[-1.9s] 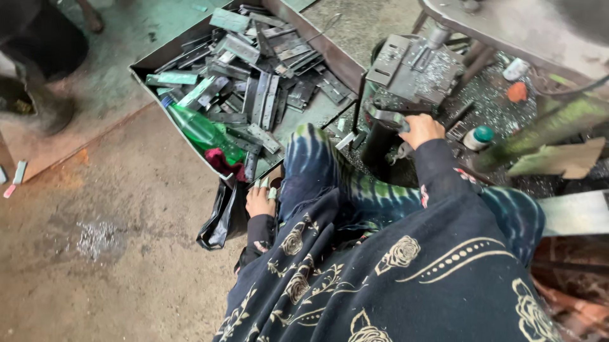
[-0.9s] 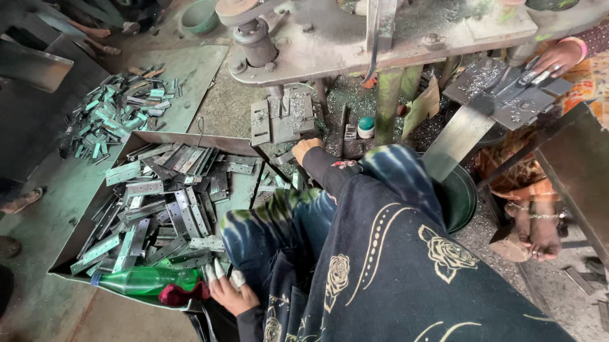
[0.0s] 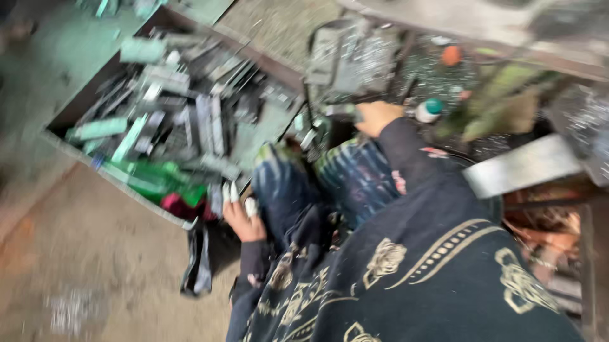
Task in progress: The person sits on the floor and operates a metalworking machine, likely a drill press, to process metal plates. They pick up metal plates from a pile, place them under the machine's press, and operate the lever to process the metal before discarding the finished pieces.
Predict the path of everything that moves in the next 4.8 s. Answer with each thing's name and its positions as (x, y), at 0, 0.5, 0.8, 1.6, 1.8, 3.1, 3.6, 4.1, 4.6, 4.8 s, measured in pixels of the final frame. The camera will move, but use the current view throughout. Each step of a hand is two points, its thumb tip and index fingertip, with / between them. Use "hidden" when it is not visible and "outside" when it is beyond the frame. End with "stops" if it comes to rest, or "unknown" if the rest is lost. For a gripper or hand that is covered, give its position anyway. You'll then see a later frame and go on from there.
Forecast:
metal press lever handle: (343, 112) (361, 113) (365, 115) (369, 115) (373, 119) (363, 123) (370, 143) (365, 140) (365, 157) (367, 144)
steel hinge plate: hidden (248, 114) (248, 114) (254, 123) (253, 134) (359, 61) (366, 60) (362, 60) (359, 56) (361, 63)
left hand: (249, 204)/(232, 192) (244, 176)/(227, 160) (241, 156)/(227, 146) (259, 155)/(259, 143) (255, 155)/(245, 143) (347, 110)/(351, 99) (352, 102)/(353, 99) (355, 96)/(351, 91) (356, 88)/(353, 78) (358, 90)/(356, 84)
right hand: (358, 126)/(357, 107) (375, 131)/(390, 117) (378, 134)/(391, 118) (382, 133)/(393, 117) (383, 139)/(395, 122) (359, 144)/(372, 124) (369, 165)/(383, 144) (366, 159)/(377, 133) (366, 183)/(375, 152) (367, 162)/(375, 137)

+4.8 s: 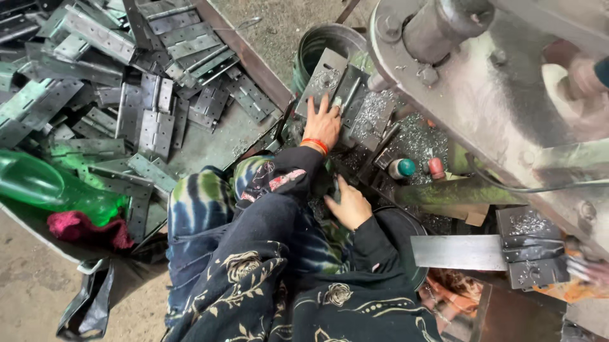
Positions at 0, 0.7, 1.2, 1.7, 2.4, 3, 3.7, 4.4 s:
metal press lever handle: (331, 181) (333, 172) (326, 189) (325, 193) (333, 178) (342, 175) (341, 190) (337, 185)
steel hinge plate: (350, 95) (354, 91) (349, 88) (358, 80) (347, 111) (347, 121) (359, 133) (347, 111)
left hand: (338, 121)/(337, 113) (339, 124)/(339, 112) (338, 123)/(338, 110) (343, 108)/(342, 96) (331, 142)/(327, 136) (342, 136)/(344, 124) (319, 122)/(320, 104) (331, 136)/(339, 124)
right hand: (327, 202)/(341, 176) (328, 195)/(343, 168) (319, 214)/(333, 184) (314, 213)/(329, 185) (328, 201)/(341, 172) (344, 190)/(355, 170) (372, 152)/(380, 139) (330, 204)/(346, 175)

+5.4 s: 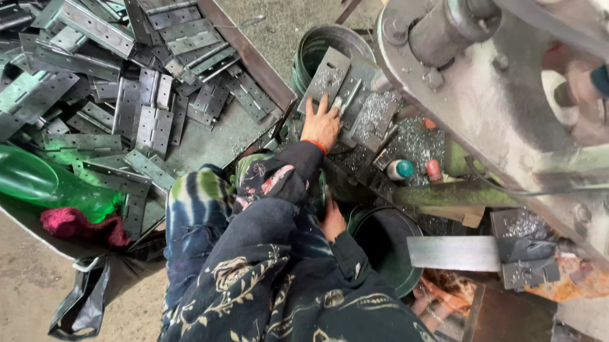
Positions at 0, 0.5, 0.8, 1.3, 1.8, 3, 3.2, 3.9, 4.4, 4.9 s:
metal press lever handle: (322, 193) (317, 200) (324, 193) (323, 200) (324, 209) (328, 178) (328, 179) (333, 179) stops
steel hinge plate: (349, 100) (350, 92) (355, 83) (356, 85) (359, 82) hidden hidden hidden hidden hidden
steel hinge plate: (155, 89) (155, 89) (155, 89) (155, 89) (155, 89) (156, 96) (154, 95) (154, 97) (179, 91) (297, 100)
left hand: (337, 124)/(333, 121) (340, 117)/(339, 114) (340, 123)/(339, 113) (339, 115)/(339, 103) (344, 117)/(343, 104) (171, 135)/(165, 116) (176, 141)/(169, 118) (166, 139)/(158, 113) (181, 126)/(175, 100) (300, 92)/(288, 62)
right hand: (312, 215)/(327, 188) (310, 218)/(318, 198) (323, 206)/(326, 187) (321, 214)/(324, 196) (314, 217)/(321, 199) (325, 204)/(330, 186) (324, 205)/(327, 188) (325, 206)/(330, 187) (326, 204)/(331, 185) (324, 202)/(331, 182)

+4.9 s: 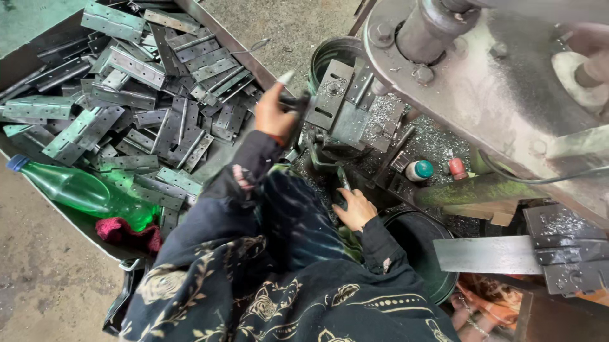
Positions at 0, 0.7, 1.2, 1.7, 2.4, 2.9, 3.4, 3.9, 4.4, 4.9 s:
metal press lever handle: (343, 181) (342, 179) (337, 195) (342, 187) (342, 188) (340, 183) (336, 200) (335, 209) (343, 190) (336, 200)
steel hinge plate: (297, 112) (353, 104) (354, 96) (352, 99) (352, 89) (350, 86) (348, 93) (352, 93) (355, 88) (356, 81)
left hand: (301, 106)/(288, 80) (346, 151)/(336, 133) (343, 135)/(343, 128) (345, 140)/(341, 134) (344, 134)/(341, 128) (341, 131)/(340, 124) (345, 127)/(345, 118) (349, 121)/(347, 117) (351, 118)/(348, 110) (351, 111)/(348, 101)
right hand: (334, 207)/(340, 188) (335, 205)/(342, 187) (332, 220)/(338, 201) (339, 206)/(343, 191) (341, 209)/(347, 189) (338, 202)/(344, 183) (332, 217)/(337, 201) (328, 219)/(333, 201) (343, 205)/(348, 187) (330, 217)/(333, 199)

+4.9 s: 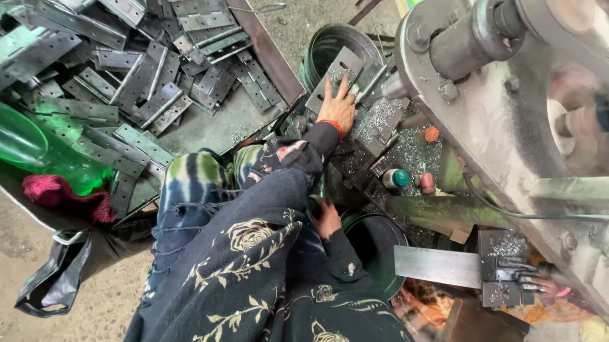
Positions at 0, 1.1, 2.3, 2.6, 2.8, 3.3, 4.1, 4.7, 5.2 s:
metal press lever handle: (319, 198) (325, 190) (332, 189) stops
steel hinge plate: (371, 84) (349, 118) (360, 141) (381, 144) (348, 131) (348, 118) (355, 109) (356, 103) (359, 101)
left hand: (354, 111)/(352, 100) (331, 144)/(326, 139) (347, 148)/(354, 137) (353, 127)/(356, 115) (320, 116)/(326, 98) (330, 146)/(335, 136) (340, 133)/(339, 129) (342, 129)/(341, 124) (345, 126)/(344, 122)
right hand: (309, 213)/(315, 195) (316, 205)/(322, 188) (354, 182)/(375, 164) (393, 162)/(403, 160) (355, 157)/(359, 150) (329, 189)/(345, 165) (321, 211)/(336, 184) (320, 206)/(337, 181) (324, 204)/(338, 180)

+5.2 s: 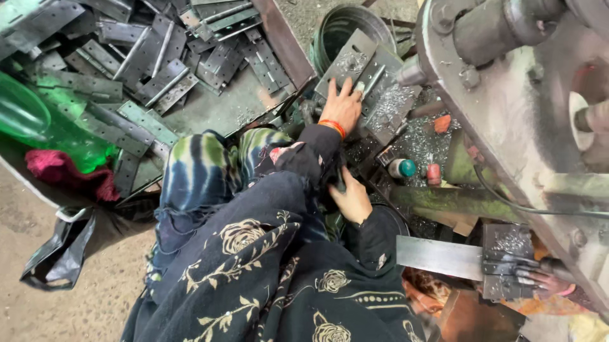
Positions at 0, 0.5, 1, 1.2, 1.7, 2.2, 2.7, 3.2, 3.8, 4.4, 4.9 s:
metal press lever handle: (338, 175) (330, 179) (322, 192) (325, 185) (323, 193) (333, 168) (330, 162) (328, 165) (333, 169) (332, 171) (322, 177)
steel hinge plate: (371, 84) (375, 78) (375, 81) (376, 77) (382, 65) hidden hidden hidden hidden hidden hidden
steel hinge plate: (219, 66) (219, 66) (219, 66) (219, 66) (219, 66) (219, 66) (201, 55) (220, 67) (294, 105) (374, 83) (382, 68)
left hand: (356, 110)/(354, 105) (359, 105)/(358, 97) (357, 108)/(356, 98) (359, 108)/(356, 100) (361, 100)/(359, 91) (314, 58)/(307, 39) (225, 70)/(209, 51) (230, 81)/(213, 74) (272, 97)/(283, 74) (351, 116)/(352, 105) (352, 120)/(356, 103)
right hand: (330, 188)/(345, 165) (320, 192)/(335, 165) (311, 198)/(323, 179) (316, 194)/(325, 177) (315, 196)/(324, 182) (327, 188)/(332, 173) (324, 186)/(330, 168) (321, 186)/(327, 169) (324, 188)/(331, 171) (325, 189)/(333, 173) (312, 202)/(317, 182)

